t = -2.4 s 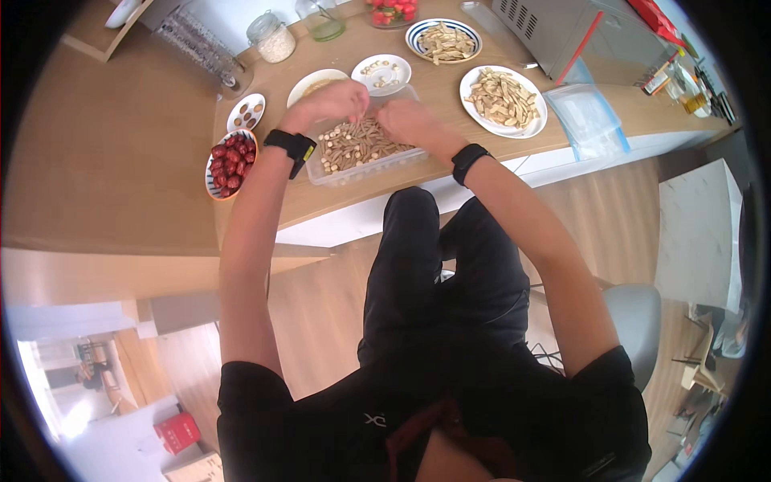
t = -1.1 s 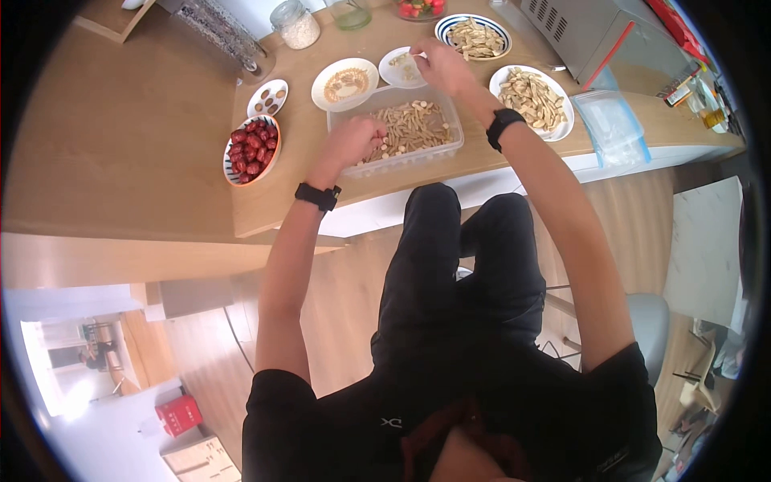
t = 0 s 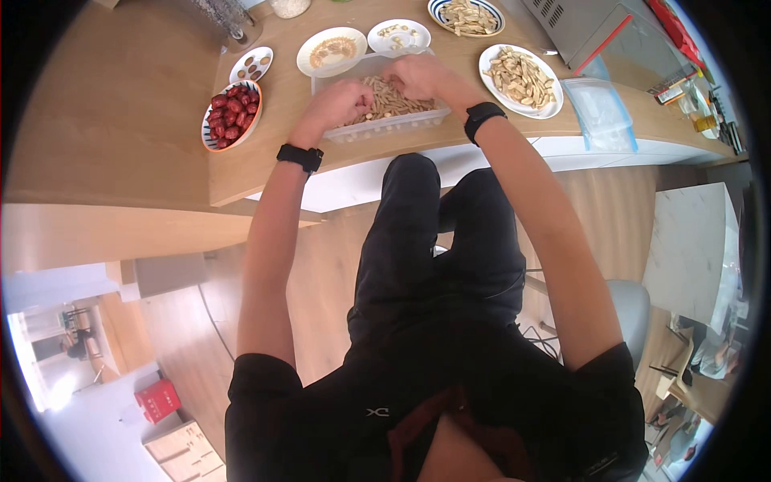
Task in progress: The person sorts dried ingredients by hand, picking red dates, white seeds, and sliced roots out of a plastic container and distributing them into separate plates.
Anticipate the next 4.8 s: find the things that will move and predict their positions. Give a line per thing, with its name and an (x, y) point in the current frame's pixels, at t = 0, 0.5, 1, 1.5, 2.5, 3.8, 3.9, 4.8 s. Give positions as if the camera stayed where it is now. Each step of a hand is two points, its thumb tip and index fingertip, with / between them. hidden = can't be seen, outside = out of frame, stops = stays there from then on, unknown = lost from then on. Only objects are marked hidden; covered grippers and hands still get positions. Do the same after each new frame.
left hand: (365, 108)/(365, 103) (376, 32)/(372, 33) (385, 52)/(385, 51) (372, 97)/(376, 84) (314, 30)/(315, 35) (356, 106)/(353, 108) (357, 109)/(353, 107) (356, 89)/(352, 83)

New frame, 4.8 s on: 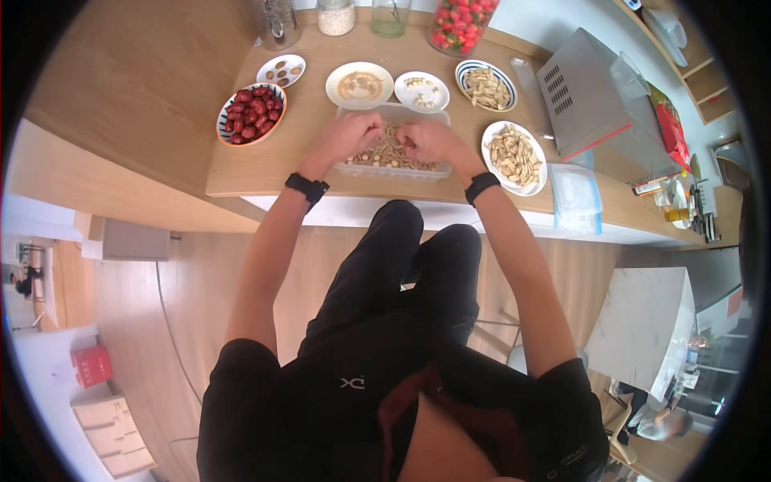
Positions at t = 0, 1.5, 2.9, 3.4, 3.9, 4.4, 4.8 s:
left hand: (376, 132)/(374, 126) (369, 154)/(373, 141) (372, 137)/(376, 132) (368, 128)/(376, 124) (369, 122)/(377, 116) (350, 61)/(352, 58) (385, 128)/(389, 120)
right hand: (410, 148)/(408, 142) (398, 149)/(384, 132) (380, 78)/(376, 80) (406, 134)/(401, 129) (406, 148)/(404, 145) stops

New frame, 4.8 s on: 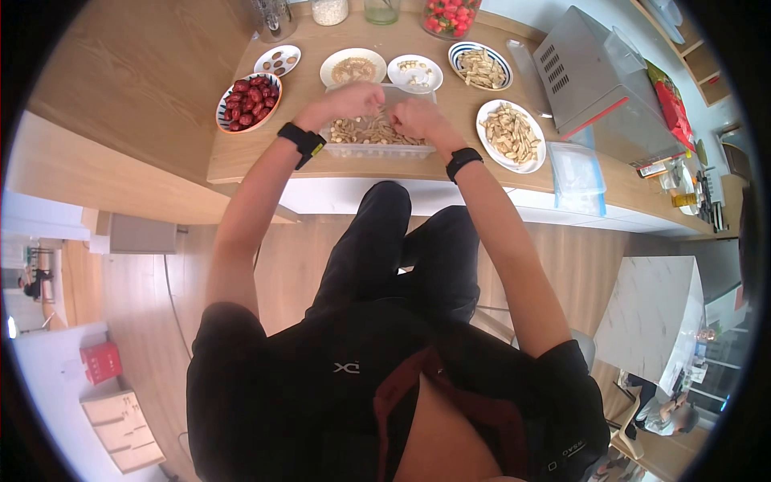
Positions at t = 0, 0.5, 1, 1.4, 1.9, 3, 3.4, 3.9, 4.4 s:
left hand: (376, 108)/(381, 100) (371, 128)/(373, 129) (359, 61)/(358, 63) (352, 63)/(356, 57) (364, 139)/(374, 126) (361, 135)/(370, 125) stops
right hand: (399, 126)/(399, 125) (398, 123)/(398, 118) (397, 122)/(397, 120) (395, 121)/(394, 118) (386, 93)/(382, 95) (391, 124)/(384, 118) (381, 102)/(379, 101) (366, 53)/(365, 51) (385, 123)/(377, 113)

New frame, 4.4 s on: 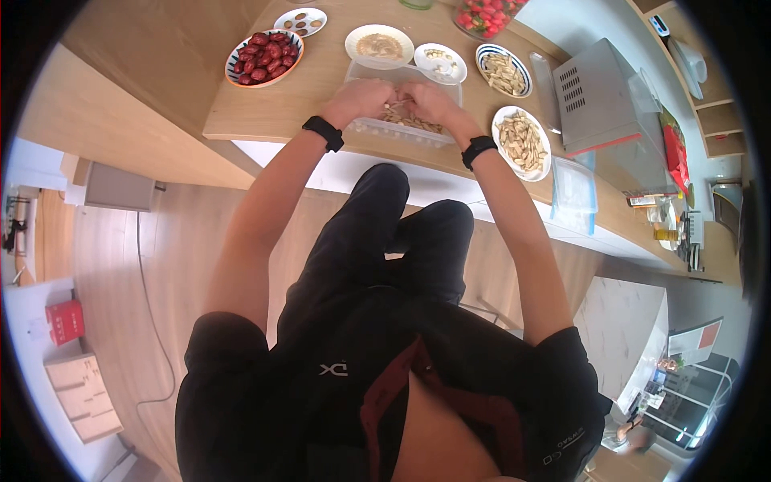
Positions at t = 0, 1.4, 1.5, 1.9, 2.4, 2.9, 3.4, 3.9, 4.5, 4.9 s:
right hand: (406, 105)/(399, 94) (434, 98)/(432, 93) (431, 100)/(432, 98) (426, 90)/(424, 84) (455, 58)/(453, 53) (435, 104)/(431, 101) (434, 118)/(434, 114) (459, 49)/(462, 49) (411, 97)/(408, 93) (410, 113)/(405, 111)

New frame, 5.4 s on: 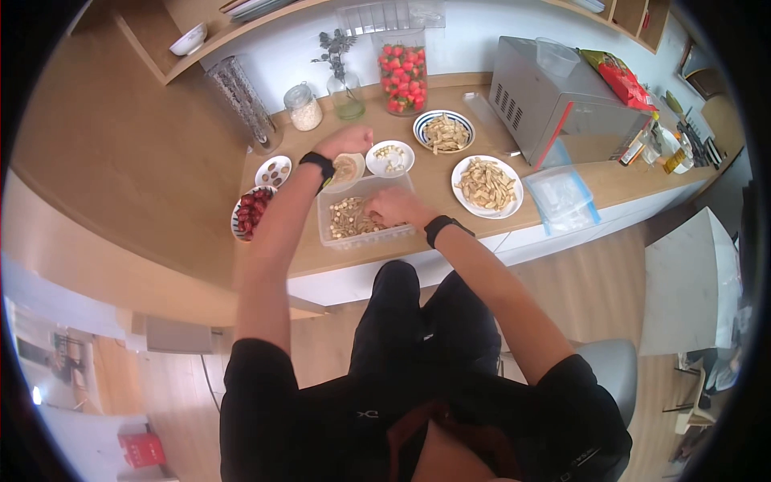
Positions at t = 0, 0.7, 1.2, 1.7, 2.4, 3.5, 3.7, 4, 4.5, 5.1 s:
left hand: (371, 143)/(369, 143) (340, 225)/(344, 222) (350, 217)/(355, 210) (350, 225)/(351, 218) (352, 218)/(355, 211) (352, 220)/(355, 216) (353, 217)/(357, 210) (356, 197)/(360, 188) (374, 142)/(373, 143) (355, 222)/(355, 221)
right hand: (377, 219)/(378, 218) (374, 228)/(374, 215) (373, 217)/(368, 207) (373, 214)/(371, 213) (366, 220)/(364, 218) (374, 156)/(381, 159) (363, 177)/(380, 180) stops

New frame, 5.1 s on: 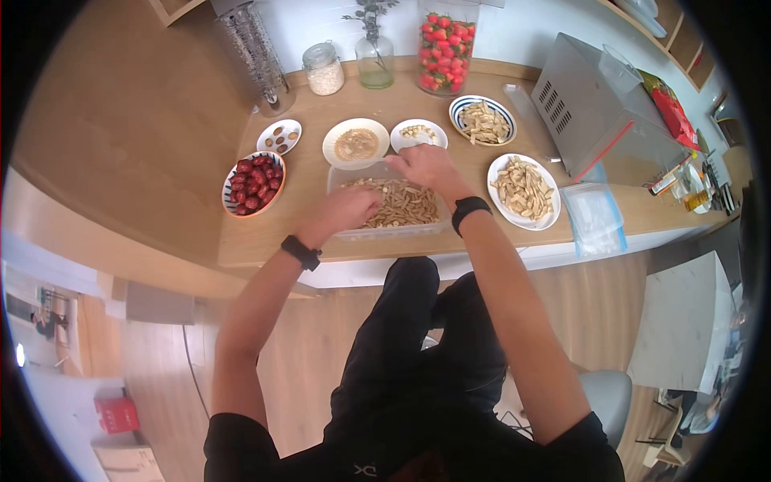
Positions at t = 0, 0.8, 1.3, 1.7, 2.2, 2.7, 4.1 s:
right hand: (388, 161)/(408, 165) (350, 156)/(375, 167) (349, 150)/(379, 176) (377, 144)/(391, 153) (365, 155)/(391, 156) (363, 154)/(385, 152) (411, 122)/(419, 123)

